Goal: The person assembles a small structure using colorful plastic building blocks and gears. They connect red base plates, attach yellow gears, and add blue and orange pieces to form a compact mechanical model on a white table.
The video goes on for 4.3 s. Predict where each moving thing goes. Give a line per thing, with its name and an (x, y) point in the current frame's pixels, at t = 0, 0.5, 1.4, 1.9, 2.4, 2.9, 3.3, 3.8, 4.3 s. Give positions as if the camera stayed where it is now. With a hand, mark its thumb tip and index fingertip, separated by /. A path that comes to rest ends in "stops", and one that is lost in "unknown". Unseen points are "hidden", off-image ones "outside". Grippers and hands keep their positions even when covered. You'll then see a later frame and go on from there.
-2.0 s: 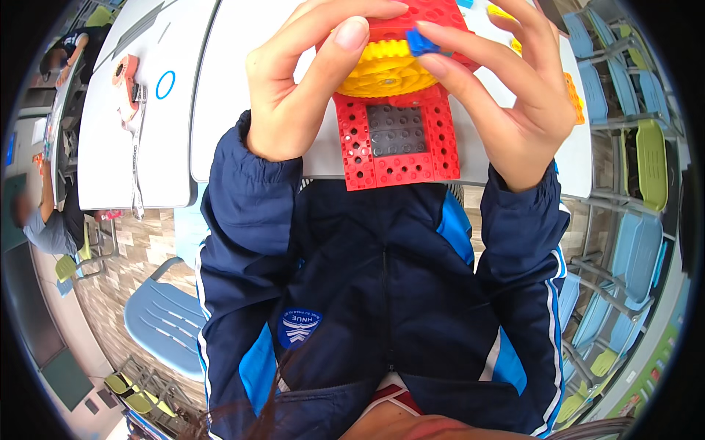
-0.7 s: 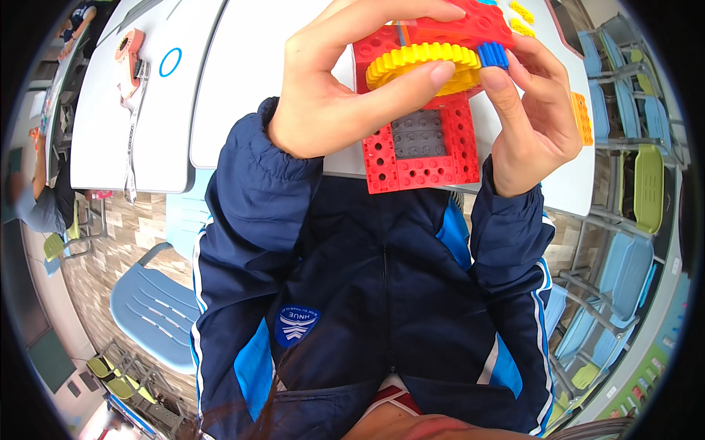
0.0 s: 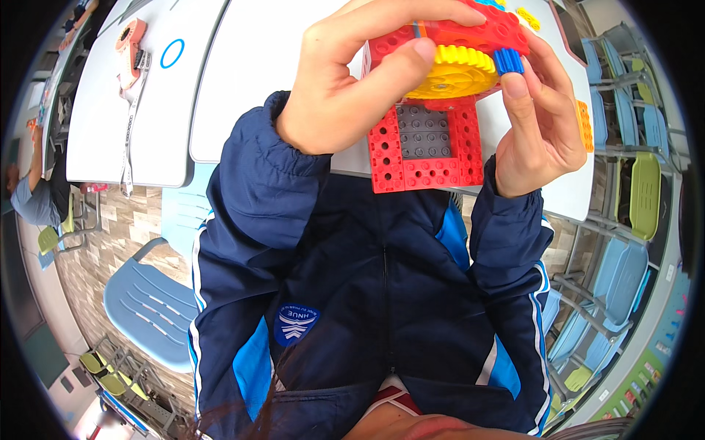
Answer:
red building-block structure: (430, 101) (428, 101) (440, 103) (433, 88) (431, 74) (430, 70) (428, 77) stops
large yellow gear: (446, 73) (441, 72) (434, 70) (429, 35) (421, 13) (420, 14) stops
small blue gear: (508, 62) (492, 54) (480, 55) (471, 13) outside outside outside outside (477, 4)
left hand: (457, 49)/(480, 12) (425, 44)/(473, 15) (453, 75)/(458, 21) (458, 35)/outside (446, 0)/outside (444, 6)/outside (451, 7)/outside (464, 1)/outside (451, 6)/outside
right hand: (511, 80)/(519, 65) (497, 73)/(509, 53) (487, 75)/(494, 37) (484, 25)/outside outside outside (487, 4)/outside outside outside

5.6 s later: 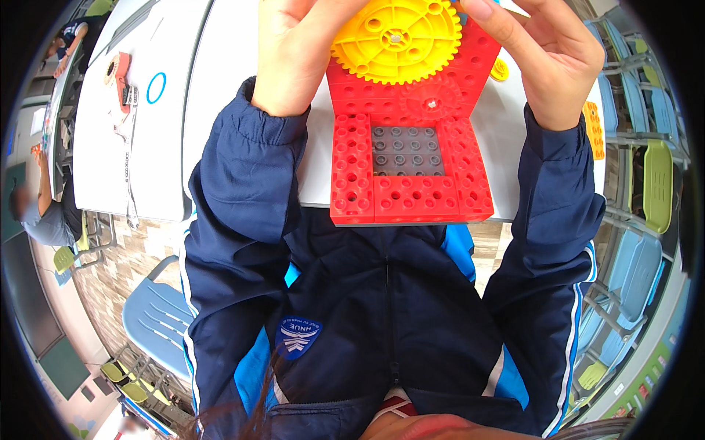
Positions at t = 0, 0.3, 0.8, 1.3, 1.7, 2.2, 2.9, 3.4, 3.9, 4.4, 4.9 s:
red building-block structure: (405, 110) (405, 110) (406, 110) (405, 111) (384, 112) (366, 116) (372, 116) (370, 116) (373, 116) (373, 107) (372, 121)
large yellow gear: (394, 36) (394, 36) (393, 35) (389, 41) (359, 77) (312, 121) (326, 122) (323, 121) (329, 122) (334, 104) (349, 100)
small blue gear: (459, 8) (459, 9) (453, 2) outside (426, 48) (386, 112) (399, 111) (398, 109) (408, 122) (382, 188) hidden
blue axle with gear end: hidden hidden hidden hidden (475, 21) (453, 30) (420, 11) (404, 8) (401, 23) (406, 19) (410, 5)
left hand: outside outside outside (443, 17)/outside (402, 82)/outside (370, 141)/(314, 61) (382, 137)/(337, 59) (381, 138)/(330, 55) (375, 155)/(334, 46) (377, 89)/(345, 39) (165, 187)/(156, 146)
right hand: (475, 6)/outside (469, 10)/outside (466, 14)/(478, 12) (462, 21)/(472, 10) outside (462, 36)/(458, 19) (440, 1)/outside outside (422, 10)/outside (427, 9)/outside (527, 41)/outside

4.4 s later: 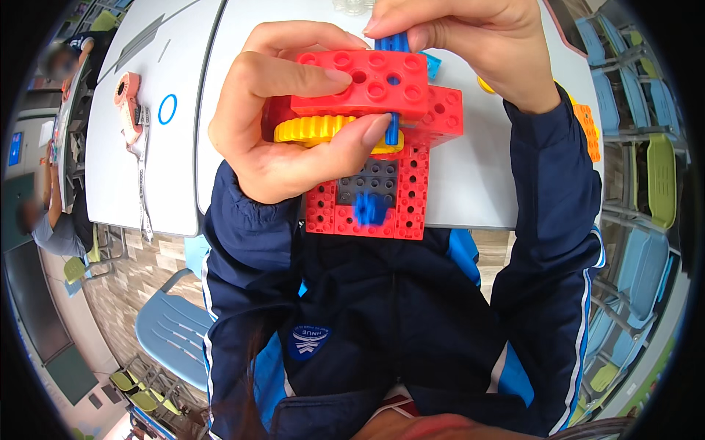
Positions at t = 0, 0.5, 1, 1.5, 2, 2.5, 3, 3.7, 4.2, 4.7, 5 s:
red building-block structure: (369, 130) (369, 143) (369, 143) (369, 143) (369, 143) (371, 142) (376, 144) (378, 140) (376, 142) (376, 135) (379, 125)
large yellow gear: (331, 132) (344, 128) (344, 128) (344, 128) (344, 128) (346, 133) (352, 136) (350, 131) (349, 134) (353, 123) (356, 104)
small blue gear: (370, 209) hidden hidden hidden hidden (424, 156) (415, 145) (410, 127) (407, 119) (408, 103) (408, 80)
blue axle with gear end: (392, 46) (396, 30) (396, 30) (396, 30) (396, 30) (397, 37) (407, 38) (395, 31) (399, 39) (395, 21) (395, 17)
left hand: (364, 122)/(331, 81) (183, 209)/(173, 172) (176, 221)/(176, 198) (187, 191)/(191, 172) (208, 167)/(208, 128) outside/(410, 15) (330, 10)/(397, 18) (340, 18)/(388, 14) (344, 21)/(393, 26) outside (267, 9)/outside
right hand: (407, 38)/(383, 17) (503, 58)/(478, 12) (352, 256)/(335, 242) (358, 279)/(345, 277) (394, 293)/(377, 288) (392, 186)/(418, 127) (386, 170)/(403, 120) (392, 157)/(412, 121) (393, 147)/(409, 114) (429, 12)/outside outside/(367, 7)

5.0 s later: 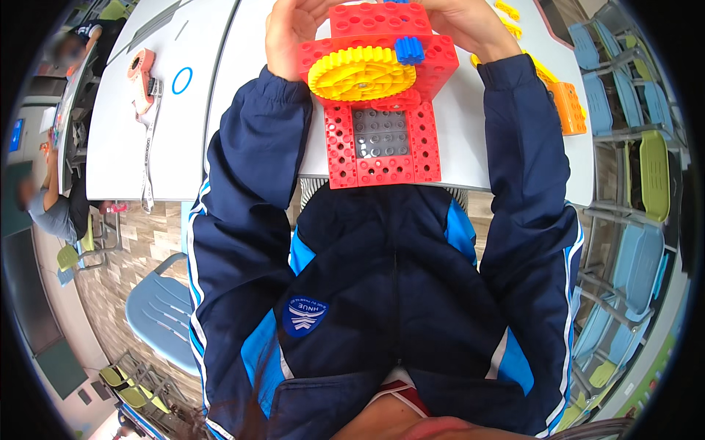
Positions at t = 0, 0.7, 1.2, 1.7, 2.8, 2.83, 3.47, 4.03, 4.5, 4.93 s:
red building-block structure: (380, 99) (373, 99) (371, 100) (379, 100) (408, 79) (407, 78) (405, 71) stops
large yellow gear: (361, 75) (352, 74) (351, 74) (356, 71) (400, 47) (400, 47) (398, 37) stops
small blue gear: (409, 51) (397, 48) (396, 48) (404, 46) (445, 32) (445, 31) (444, 21) (444, 23) (442, 19) (439, 20)
blue axle with gear end: (397, 2) hidden hidden outside outside outside outside outside outside hidden
left hand: outside outside outside (402, 61)/outside (417, 88)/outside (408, 75)/outside outside (349, 5)/outside (357, 13)/outside (352, 19)/outside

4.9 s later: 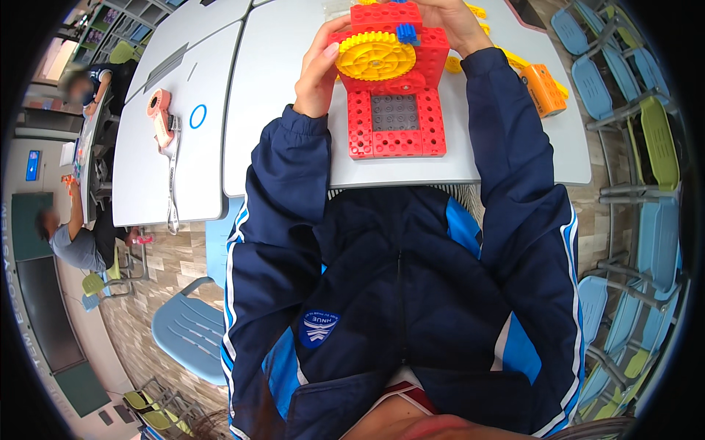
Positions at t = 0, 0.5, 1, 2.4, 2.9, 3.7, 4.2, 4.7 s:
left hand: (332, 47)/(354, 16) (326, 61)/(351, 16) (327, 50)/(353, 18) (330, 68)/(350, 17) (320, 50)/(350, 16) (325, 60)/(336, 14) (359, 70)/(347, 7) (414, 38)/outside
right hand: outside outside (401, 1)/outside outside outside outside outside (402, 7)/(396, 4)

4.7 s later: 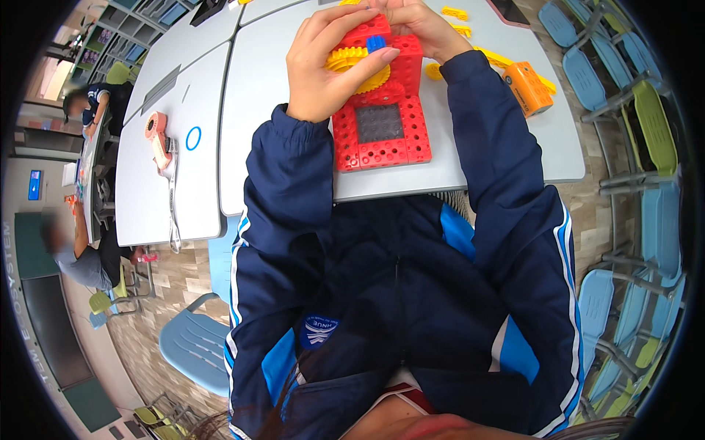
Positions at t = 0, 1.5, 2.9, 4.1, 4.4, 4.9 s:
large yellow gear: (357, 69) (365, 69) (373, 60) stops
small blue gear: (377, 44) (315, 55) (323, 61) stops
left hand: (390, 50)/(376, 10) (325, 58)/(324, 45) (331, 63)/(330, 55) (303, 53)/(301, 47) (306, 54)/(305, 49) (305, 52)/(300, 44)
right hand: (379, 18)/(373, 16) (381, 38)/(378, 32) (381, 11)/(368, 11) (384, 16)/(372, 23) (386, 14)/(380, 24) (387, 24)/(384, 23)

